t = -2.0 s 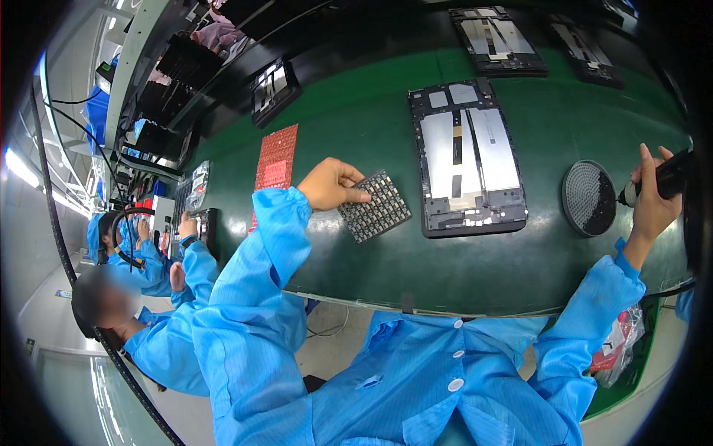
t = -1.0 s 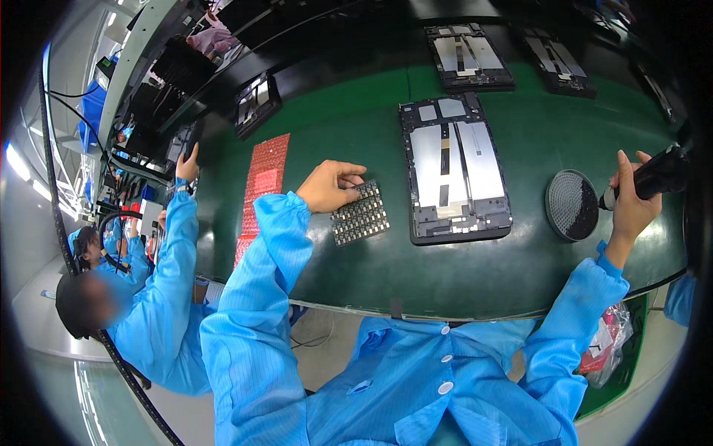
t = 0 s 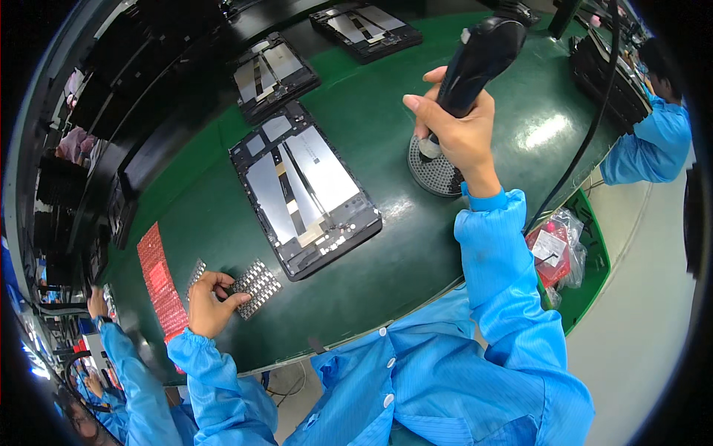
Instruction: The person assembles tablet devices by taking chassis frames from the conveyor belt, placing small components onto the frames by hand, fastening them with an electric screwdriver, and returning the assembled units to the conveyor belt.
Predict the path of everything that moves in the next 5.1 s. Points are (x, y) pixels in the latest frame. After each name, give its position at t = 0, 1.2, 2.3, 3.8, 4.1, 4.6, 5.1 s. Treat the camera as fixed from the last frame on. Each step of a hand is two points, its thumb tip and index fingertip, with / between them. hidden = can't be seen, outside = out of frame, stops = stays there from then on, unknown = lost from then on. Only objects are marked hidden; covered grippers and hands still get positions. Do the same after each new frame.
black electric screwdriver: (470, 72) (462, 76) (201, 107) (483, 59) (475, 72) (454, 67) (400, 48)
sheet of small metal clips: (255, 288) (247, 273) (247, 273) (262, 280) stops
black and silver tablet chassis: (303, 190) (303, 190) (303, 190) (303, 190) (303, 190) (318, 195) (337, 204)
left hand: (243, 298)/(228, 283) (238, 251)/(231, 248) (264, 182)/(262, 182) (269, 252)/(267, 246) (242, 198)/(241, 195) (257, 178)/(255, 178) (235, 208)/(238, 203)
right hand: (411, 99)/(426, 80) (385, 101)/(404, 61) (184, 162)/(188, 135) (411, 83)/(426, 64) (417, 94)/(432, 77) (398, 100)/(415, 84) (322, 93)/(336, 63)

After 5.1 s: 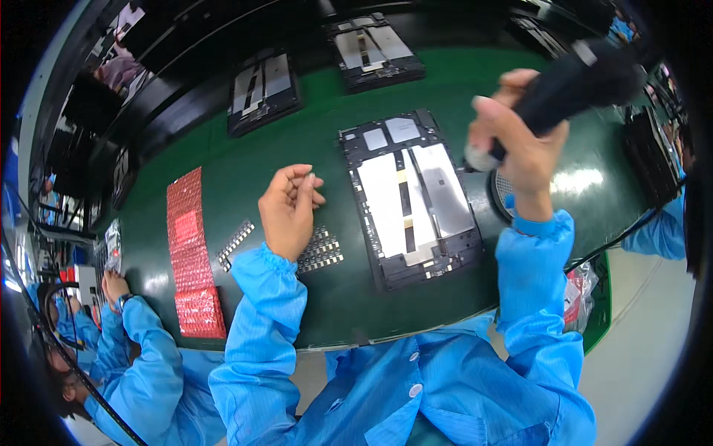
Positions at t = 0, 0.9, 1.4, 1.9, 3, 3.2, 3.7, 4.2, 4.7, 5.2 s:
black electric screwdriver: (557, 98) (350, 75) (437, 26) (587, 161) (576, 174) (587, 160) (577, 116) (557, 110) (553, 104) (385, 71)
black and silver tablet chassis: (410, 198) (410, 198) (405, 184) (159, 136) (152, 147) stops
black and silver tablet chassis: (263, 91) (263, 91) (263, 91) (263, 91) (209, 97) (214, 121) (394, 204) (401, 205) stops
left hand: (309, 177)/(312, 173) (381, 270)/(374, 239) (399, 271)/(400, 240) (152, 183)/(147, 164) (184, 124)/(182, 106) (161, 157)/(154, 137) (406, 292)/(418, 278) (364, 229)/(369, 217) (344, 203)/(342, 199) (353, 180)/(349, 180)
right hand: (481, 102)/(496, 81) (304, 131)/(316, 107) (359, 61)/(375, 39) (549, 140)/(565, 119) (518, 162)/(547, 144) (518, 147)/(545, 126) (530, 117)/(542, 108) (514, 118)/(526, 109) (492, 100)/(505, 80) (320, 124)/(335, 96)

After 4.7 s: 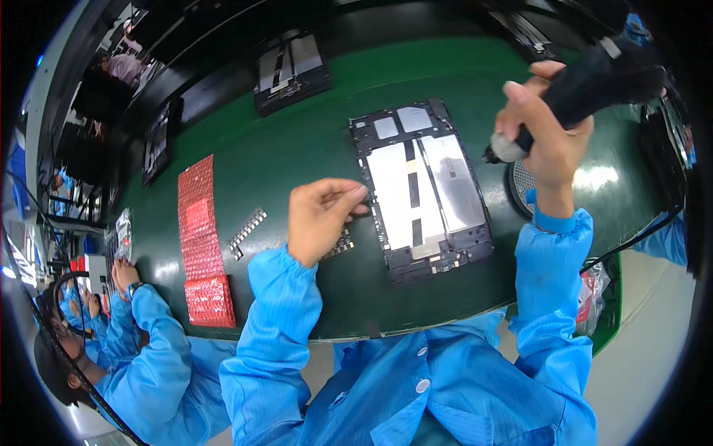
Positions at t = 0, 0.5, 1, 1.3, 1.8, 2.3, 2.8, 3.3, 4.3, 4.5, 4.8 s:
black electric screwdriver: (574, 95) (403, 55) (381, 69) (367, 80) (595, 102) (593, 123) (581, 122) (587, 107) (353, 56) (350, 61) (362, 59)
sheet of small metal clips: (340, 242) (340, 242) (340, 242) (340, 242) (321, 246) (312, 236) (289, 232) stops
black and silver tablet chassis: (421, 192) (421, 192) (421, 192) (421, 192) (421, 192) (421, 192) (421, 192) (421, 192) (399, 196) stops
left hand: (359, 191)/(358, 187) (369, 168)/(365, 168) (367, 172)/(367, 175) (344, 174)/(344, 174) (306, 242)/(294, 231) (317, 236)/(311, 238) (350, 242)/(344, 234) (319, 224)/(314, 223) (396, 283)/(409, 265) (423, 290)/(427, 263) (425, 274)/(423, 245)
right hand: (512, 89)/(525, 68) (336, 108)/(351, 80) (324, 119)/(336, 95) (315, 133)/(327, 110) (522, 99)/(538, 80) (540, 127)/(554, 118) (533, 129)/(548, 122) (518, 100)/(532, 80) (310, 111)/(322, 90) (307, 117)/(319, 96) (317, 110)/(332, 87)

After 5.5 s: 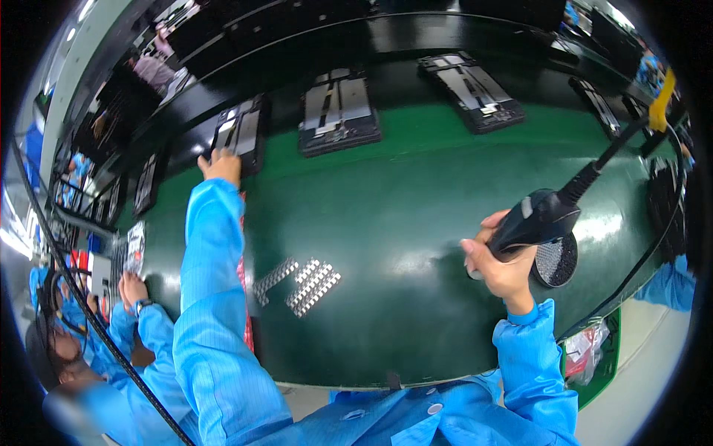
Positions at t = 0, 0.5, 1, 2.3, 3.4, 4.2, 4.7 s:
black electric screwdriver: (529, 225) (513, 215) (633, 201) (617, 210) (466, 172) (512, 194) (630, 224)
black and silver tablet chassis: (239, 132) (222, 137) (438, 257) (458, 276) stops
left hand: (231, 168)/(231, 157) (178, 153)/(174, 135) (413, 338)/(431, 302) (395, 281)/(394, 274) (416, 251)/(407, 246) (301, 285)/(292, 271) (312, 298)/(300, 276)
right hand: (466, 242)/(487, 220) (464, 236)/(477, 216) (591, 194)/(602, 189) (570, 212)/(581, 199) (397, 216)/(412, 188) (441, 216)/(454, 169) (586, 221)/(599, 208)

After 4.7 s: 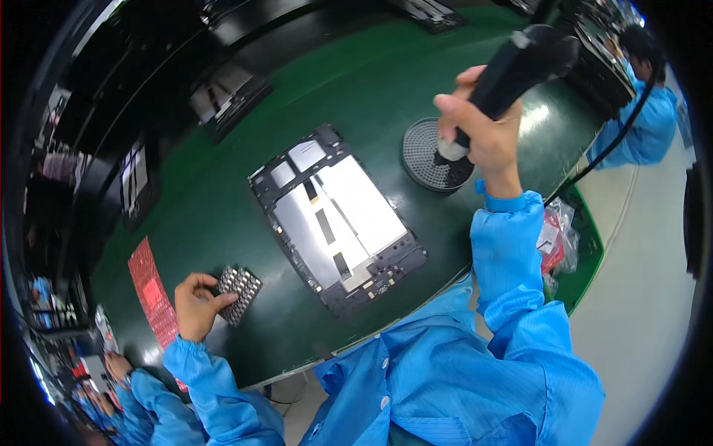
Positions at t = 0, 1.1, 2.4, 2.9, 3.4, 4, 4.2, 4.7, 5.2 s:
black electric screwdriver: (507, 78) (392, 67) (228, 134) (375, 96) (382, 153) (319, 155) (438, 67) (486, 67) (473, 70)
black and silver tablet chassis: (336, 220) (336, 220) (336, 220) (325, 213) (249, 74) stops
black and silver tablet chassis: (228, 98) (228, 98) (228, 98) (228, 98) (228, 98) (148, 167) (222, 193) (342, 217) (342, 217)
left hand: (233, 299)/(215, 285) (283, 254)/(280, 243) (259, 260)/(262, 243) (370, 298)/(352, 265) (218, 140)/(216, 133) (115, 210)/(110, 191) (174, 243)/(163, 221) (297, 231)/(279, 201) (317, 220)/(318, 214)
right hand: (441, 101)/(455, 80) (302, 136)/(310, 84) (211, 202)/(214, 176) (304, 130)/(317, 85) (329, 194)/(336, 161) (310, 189)/(317, 148) (370, 132)/(385, 104) (430, 94)/(444, 74) (420, 100)/(436, 83)

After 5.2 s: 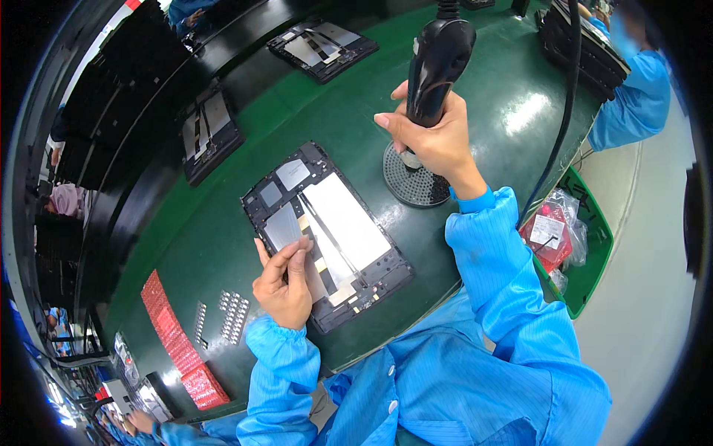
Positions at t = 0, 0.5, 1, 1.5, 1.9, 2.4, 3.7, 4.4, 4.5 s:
black electric screwdriver: (435, 76) (469, 82) (250, 143) (227, 160) (230, 160) (216, 182) (444, 81) (203, 159) (203, 159)
sheet of small metal clips: (233, 317) (233, 317) (233, 317) (233, 317) (233, 317) (234, 315) (244, 315) (232, 299) (232, 299)
left hand: (299, 252)/(300, 245) (268, 265)/(263, 260) (280, 236)/(277, 234) (282, 235)/(280, 238) (279, 236)/(279, 236) (216, 291)/(212, 285) (235, 310)/(225, 302) (242, 289)/(237, 292) (239, 288)/(236, 292)
right hand: (381, 120)/(396, 98) (395, 113)/(410, 83) (224, 218)/(222, 181) (212, 226)/(209, 195) (211, 222)/(211, 196) (207, 238)/(205, 213) (373, 127)/(387, 102) (196, 219)/(197, 192) (196, 219)/(197, 193)

